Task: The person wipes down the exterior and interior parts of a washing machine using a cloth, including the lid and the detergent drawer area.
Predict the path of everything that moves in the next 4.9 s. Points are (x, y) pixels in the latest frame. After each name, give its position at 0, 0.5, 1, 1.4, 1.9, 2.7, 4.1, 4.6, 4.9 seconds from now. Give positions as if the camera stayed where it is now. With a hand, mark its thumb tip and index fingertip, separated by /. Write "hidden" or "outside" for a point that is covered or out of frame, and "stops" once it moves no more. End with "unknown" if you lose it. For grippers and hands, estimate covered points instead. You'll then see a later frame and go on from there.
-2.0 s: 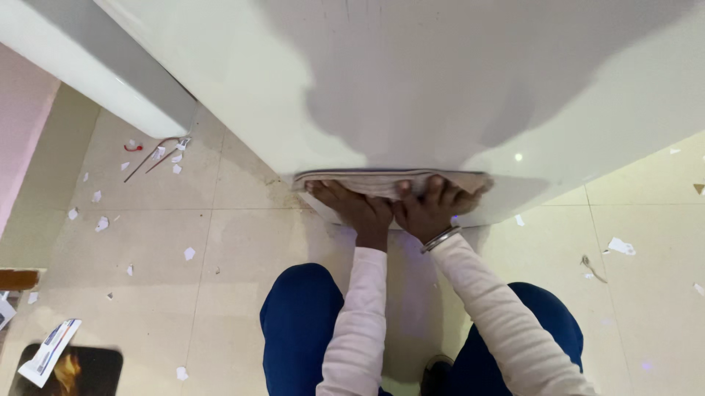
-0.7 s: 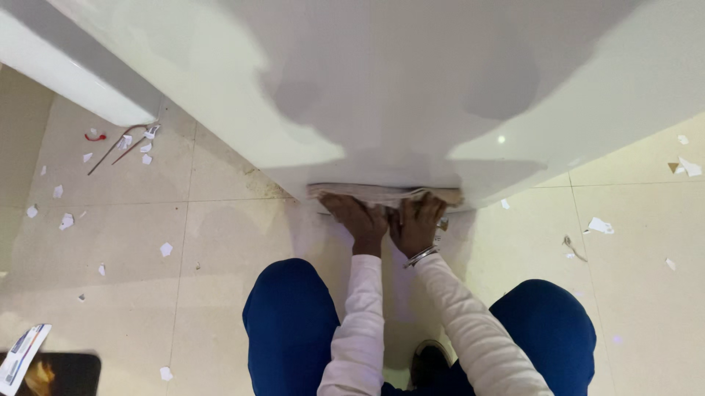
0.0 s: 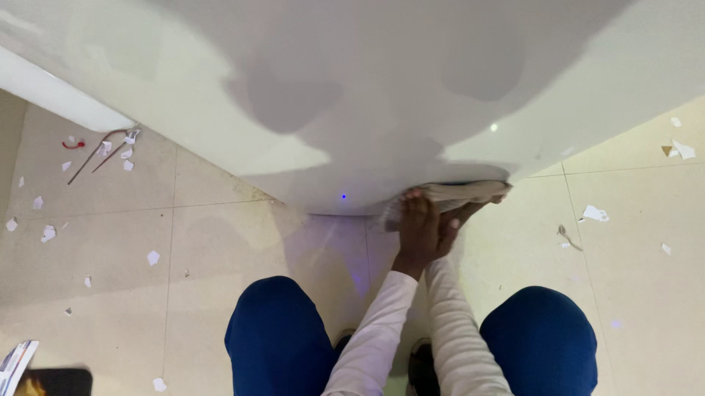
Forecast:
beige ribbed cleaning cloth: (446, 198) (506, 150) outside (291, 158) (383, 162) (519, 177) hidden hidden hidden
left hand: (453, 222)/(430, 193) (506, 171)/(485, 136) outside (259, 161)/(261, 154) (376, 167)/(336, 156) (538, 191)/(549, 157) unknown
right hand: (451, 222)/(461, 190) (523, 166)/(481, 143) outside (288, 176)/(252, 163) (404, 171)/(407, 150) (528, 173)/(555, 151) unknown

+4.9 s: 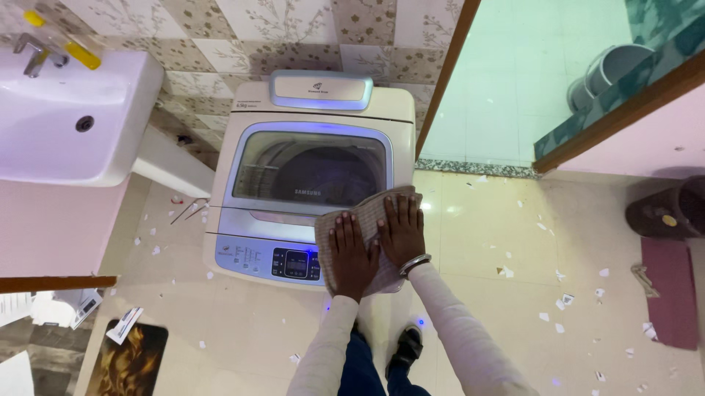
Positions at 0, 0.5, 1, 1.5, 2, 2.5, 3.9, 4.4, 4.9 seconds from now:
beige ribbed cleaning cloth: (369, 236) (378, 203) (382, 147) (405, 118) (412, 127) (408, 166) (364, 199) (363, 214) (351, 150)
left hand: (375, 241)/(352, 216) (389, 206)/(365, 188) (396, 150)/(365, 141) (416, 111)/(383, 109) (428, 132)/(396, 129) (435, 172)/(405, 176) (358, 196)/(349, 198) (368, 220)/(353, 236) unknown
right hand: (381, 223)/(389, 197) (388, 188)/(394, 163) (392, 140)/(388, 117) (398, 103)/(390, 81) (407, 121)/(396, 97) (416, 165)/(397, 143) unknown

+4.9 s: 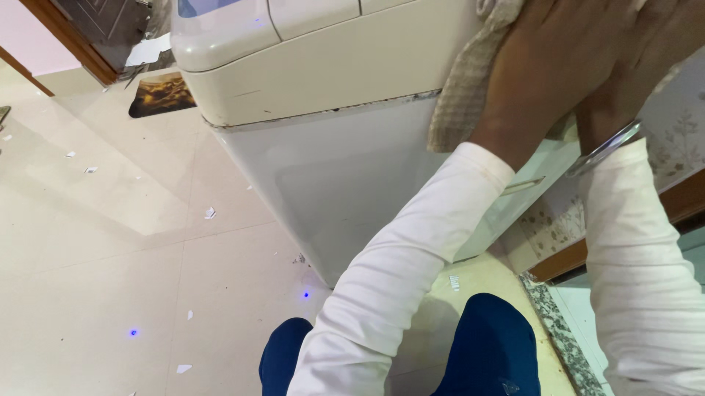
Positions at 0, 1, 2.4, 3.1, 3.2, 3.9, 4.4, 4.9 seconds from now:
beige ribbed cleaning cloth: (529, 61) (569, 72) (603, 68) (375, 126) (403, 115) (549, 125) (454, 121) (565, 133)
right hand: (640, 48)/outside (670, 49)/outside outside (382, 126)/(429, 65) (415, 110)/(465, 45) (586, 130)/(653, 94) (480, 119)/(531, 67) (599, 129)/(668, 101)

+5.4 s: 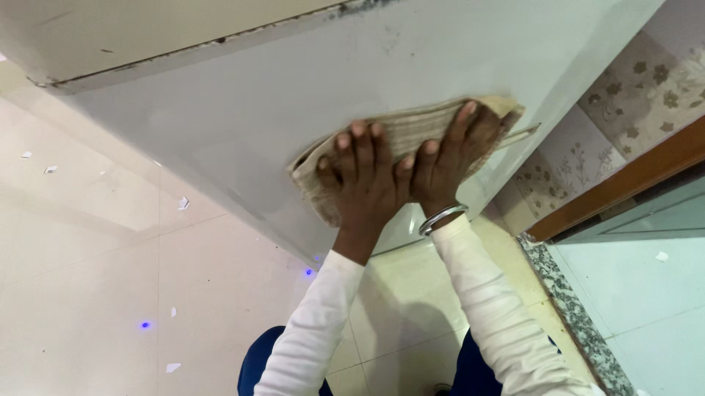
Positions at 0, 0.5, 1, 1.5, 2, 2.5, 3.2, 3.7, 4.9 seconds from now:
beige ribbed cleaning cloth: (404, 143) (491, 135) (315, 195) (490, 127) (399, 204) (371, 194) (467, 165) (360, 200) (336, 222)
left hand: (404, 160)/(373, 131) (512, 153)/(514, 111) (310, 206)/(246, 197) (511, 146)/(506, 99) (386, 227)/(377, 205) (359, 219)/(320, 205) (467, 175)/(485, 147) (353, 216)/(320, 205) (329, 229)/(292, 226)
right hand: (430, 151)/(469, 113) (491, 132)/(555, 103) (324, 198)/(353, 155) (517, 128)/(581, 97) (415, 200)/(460, 177) (376, 199)/(427, 157) (461, 162)/(509, 146) (361, 197)/(400, 161) (342, 224)/(379, 195)

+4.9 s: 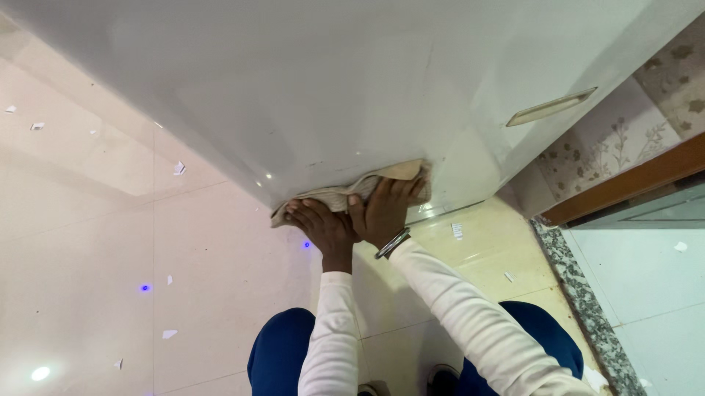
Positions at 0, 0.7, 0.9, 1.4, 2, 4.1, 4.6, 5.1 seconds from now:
beige ribbed cleaning cloth: (350, 195) (467, 87) (514, 87) (471, 157) (401, 191) hidden hidden hidden
left hand: (344, 203)/(306, 196) (457, 108)/(445, 71) (522, 99)/(541, 57) (461, 173)/(477, 148) (395, 212)/(411, 191) unknown
right hand: (356, 197)/(397, 170) (495, 85)/(560, 51) (523, 93)/(576, 75) (471, 142)/(509, 135) (420, 182)/(448, 178) unknown

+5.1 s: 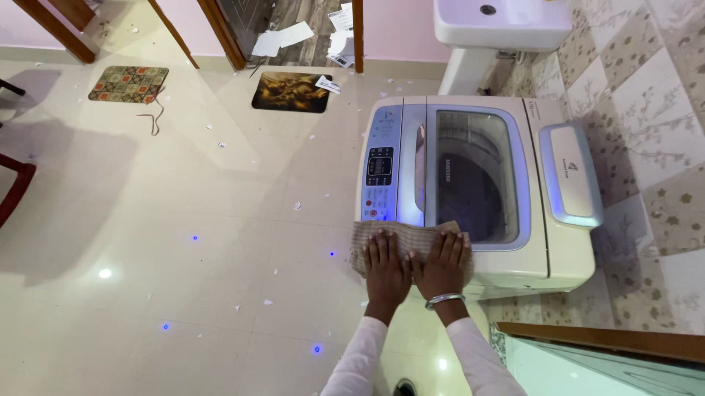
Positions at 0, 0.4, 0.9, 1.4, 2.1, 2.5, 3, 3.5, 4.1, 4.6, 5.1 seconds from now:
beige ribbed cleaning cloth: (411, 244) (407, 221) (401, 196) (391, 152) (398, 109) (402, 107) (398, 118) (386, 120) (362, 112) (364, 122) (359, 123)
left hand: (405, 255)/(389, 232) (403, 219)/(392, 197) (393, 201)/(395, 179) (383, 144)/(393, 128) (389, 106)/(402, 93) (400, 101)/(415, 88) (394, 109)/(410, 102) (382, 110)/(391, 104) (363, 102)/(366, 102) (360, 112)/(364, 110) (353, 117)/(361, 113)
right hand: (413, 253)/(445, 231) (409, 219)/(447, 208) (398, 204)/(428, 200) (385, 158)/(407, 151) (387, 120)/(408, 115) (395, 112)/(416, 113) (388, 132)/(406, 135) (374, 134)/(382, 134) (354, 124)/(361, 133) (358, 136)/(365, 139) (352, 133)/(360, 137)

